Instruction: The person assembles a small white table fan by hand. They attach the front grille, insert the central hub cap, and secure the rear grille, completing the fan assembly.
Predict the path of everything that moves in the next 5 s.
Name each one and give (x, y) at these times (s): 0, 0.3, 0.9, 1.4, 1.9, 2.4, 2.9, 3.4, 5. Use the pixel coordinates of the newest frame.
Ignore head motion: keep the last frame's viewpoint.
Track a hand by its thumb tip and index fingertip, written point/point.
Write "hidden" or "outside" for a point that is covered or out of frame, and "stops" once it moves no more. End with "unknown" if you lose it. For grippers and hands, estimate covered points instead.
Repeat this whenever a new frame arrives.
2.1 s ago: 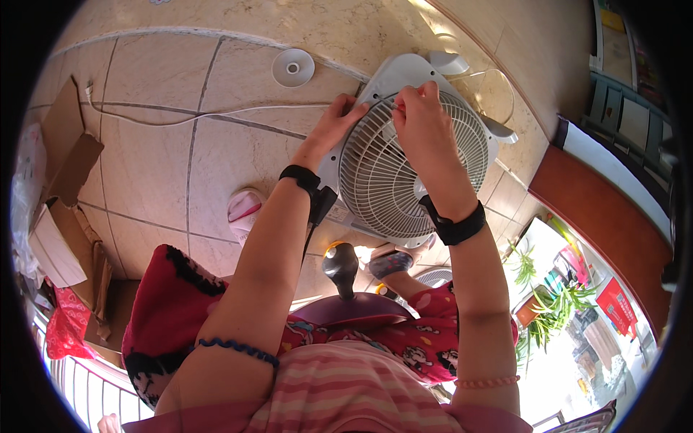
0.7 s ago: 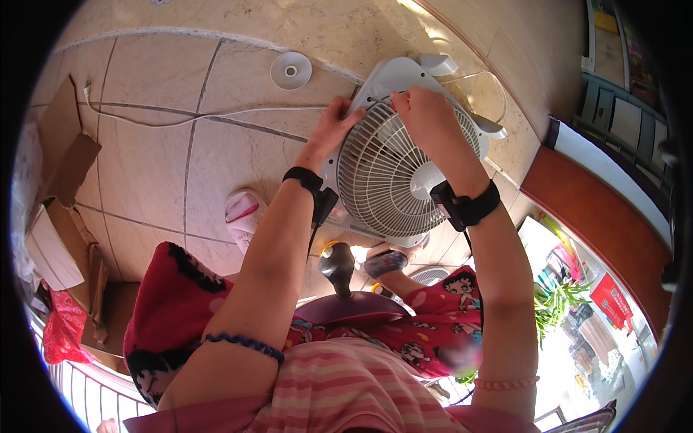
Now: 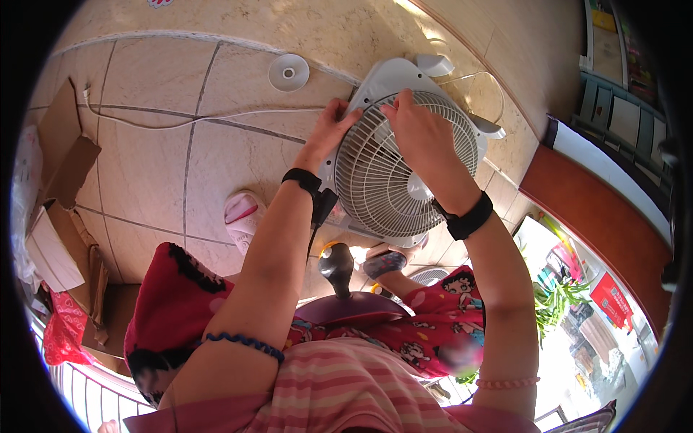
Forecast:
red-handled screwdriver: (388, 100) (385, 103) (384, 100) (377, 105) (373, 107) (375, 104) (379, 106) (446, 88) (427, 69)
right hand: (391, 113)/(404, 115) (388, 112)/(401, 106) (387, 108)/(397, 107) (379, 123)/(385, 122) (379, 113)/(386, 119) (381, 113)/(386, 112) (392, 119)/(391, 113) (451, 94)/(452, 90) (432, 85)/(433, 75)

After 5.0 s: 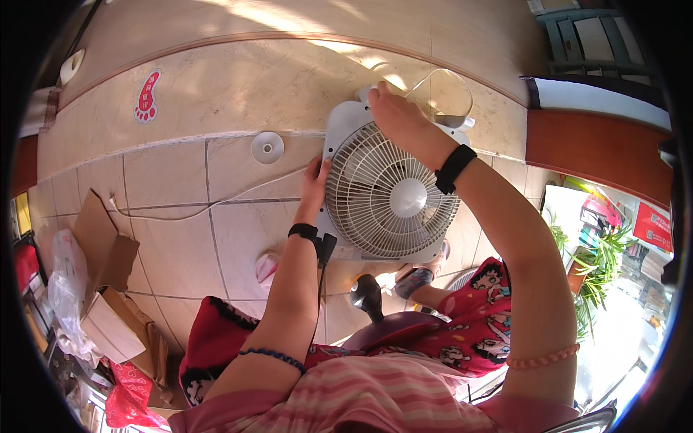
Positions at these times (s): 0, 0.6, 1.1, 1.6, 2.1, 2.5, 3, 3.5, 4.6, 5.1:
red-handled screwdriver: (371, 100) (375, 105) (375, 105) (376, 107) (381, 107) (377, 107) (374, 106) (378, 106) (492, 144) (468, 137)
left hand: (327, 159)/(327, 155) (330, 158)/(329, 153) (332, 158)/(330, 154) (332, 158)/(331, 154) (332, 158)/(331, 154) (333, 158)/(331, 155) (333, 158)/(331, 155) (331, 157)/(330, 153) (322, 159)/(323, 155) (309, 160)/(312, 158)
right hand: (381, 112)/(379, 103) (380, 113)/(388, 117) (376, 106)/(382, 110) (379, 111)/(388, 109) (383, 112)/(392, 116) (388, 116)/(393, 115) (378, 112)/(388, 115) (374, 99)/(376, 105) (491, 145)/(490, 139) (474, 140)/(472, 142)

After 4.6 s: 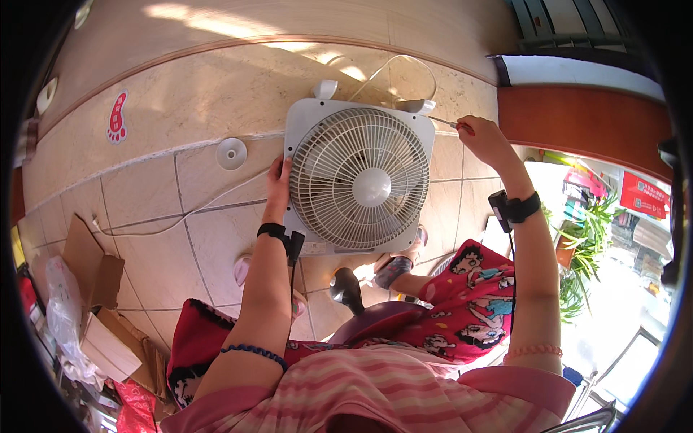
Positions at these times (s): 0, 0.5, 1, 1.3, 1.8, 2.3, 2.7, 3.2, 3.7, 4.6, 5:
white square box fan body: (361, 179) (349, 181) (348, 181) (349, 181) (353, 180) (346, 182) (333, 190) (329, 187) (340, 178) (356, 170) (395, 212)
red-handled screwdriver: (455, 124) (431, 120) (429, 123) (421, 117) (422, 119) (427, 117) (433, 117) (430, 116) (452, 168) (427, 190) (427, 190)
left hand: (287, 158)/(289, 154) (275, 161)/(278, 159) (275, 162)/(280, 159) (277, 161)/(280, 159) (280, 159)/(284, 156) (273, 163)/(277, 161) (255, 170)/(263, 168) (253, 168)/(262, 167) (267, 167)/(276, 166) (259, 165)/(262, 163) (255, 196)/(244, 148)
right hand: (453, 126)/(453, 120) (437, 123)/(436, 125) (435, 128)/(432, 129) (426, 125)/(424, 124) (426, 120)/(430, 126) (429, 120)/(428, 117) (440, 128)/(436, 117) (431, 124)/(432, 119) (455, 174)/(452, 174) (436, 176)/(419, 172) (488, 203)/(468, 186)

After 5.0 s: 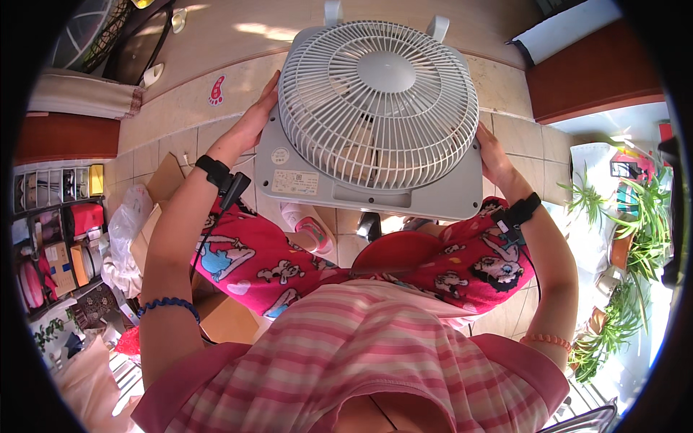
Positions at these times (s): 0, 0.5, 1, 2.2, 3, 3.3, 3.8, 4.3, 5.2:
white square box fan body: (377, 117) (384, 115) (378, 95) (363, 139) (408, 132) (408, 131) (412, 132) (412, 118) (412, 118)
left hand: (280, 89)/(284, 78) (286, 109)/(299, 110) (280, 103)/(287, 116) (288, 121)/(282, 130) (341, 98)/(343, 123) (344, 99)/(342, 127) (335, 127)/(339, 142) (357, 195)/(347, 186) (332, 186)/(336, 177)
right hand: (473, 122)/(459, 115) (484, 125)/(471, 119) (469, 109)/(457, 116) (431, 107)/(437, 134) (470, 112)/(481, 133) (468, 114)/(479, 133) (470, 113)/(475, 134) (475, 97)/(476, 107) (465, 287)/(464, 286)

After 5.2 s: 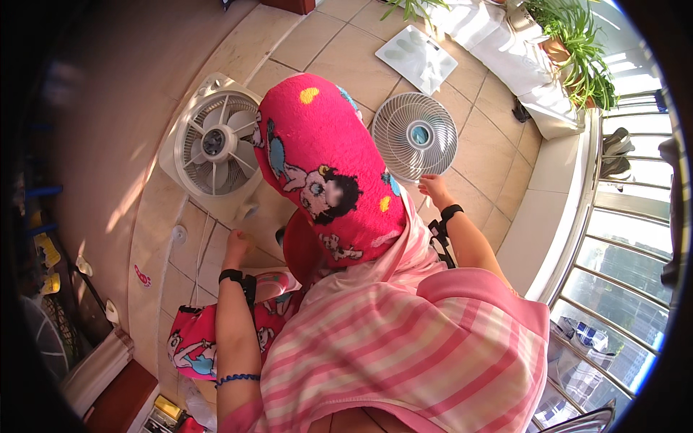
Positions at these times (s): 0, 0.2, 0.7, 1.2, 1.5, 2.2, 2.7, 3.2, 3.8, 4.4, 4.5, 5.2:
round spiral front grille: (415, 135) (414, 136) (409, 147) (432, 135) (416, 106) outside (217, 105) (215, 139) (204, 159) stops
cream plastic retaining ring: hidden hidden (183, 258) (189, 219) (189, 218) (193, 231) hidden hidden hidden hidden hidden hidden
left hand: (246, 241)/(243, 232) (227, 243)/(227, 233) (193, 242)/(185, 243) (199, 209)/(200, 197) (203, 204)/(205, 193) (228, 209)/(236, 200) (254, 236)/(253, 238) (253, 244)/(254, 246) stops
right hand: (415, 177)/(416, 176) (410, 157)/(419, 147) (408, 161)/(412, 157) (383, 157)/(394, 151) (386, 139)/(392, 142) outside (222, 92)/(233, 93) (230, 139)/(237, 126) (225, 167)/(219, 155) (221, 158)/(206, 137) stops

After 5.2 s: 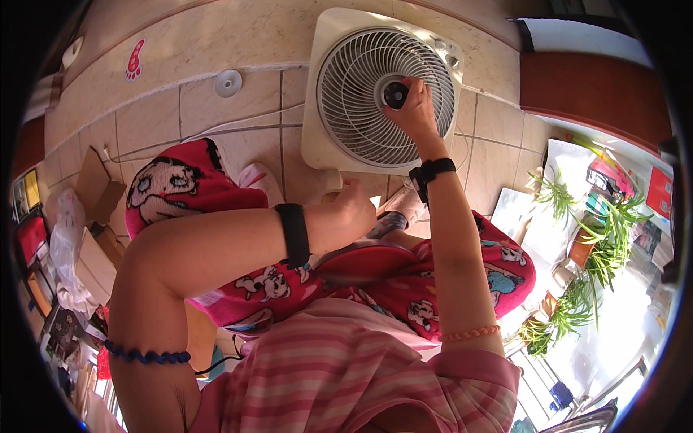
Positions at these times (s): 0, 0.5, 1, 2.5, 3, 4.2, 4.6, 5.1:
round spiral front grille: (388, 97) (388, 98) (388, 96) (568, 194) (564, 183) (552, 177) (554, 117) (566, 127)
cream plastic retaining ring: hidden hidden hidden (391, 130) (390, 132) (417, 276) (414, 129) (422, 124)
left hand: (340, 216)/(338, 217) (338, 215)/(340, 212) (337, 217)/(343, 211) (385, 121)/(395, 117) (403, 101)/(429, 135) (426, 284)/(433, 291) (420, 90)/(438, 106) (435, 79)/(464, 105)
right hand: (387, 106)/(406, 81) (391, 107)/(406, 80) (390, 106)/(405, 78) (550, 222)/(548, 208) (549, 217)/(545, 204) (544, 206)/(533, 195) (564, 137)/(546, 114) (591, 141)/(570, 99)

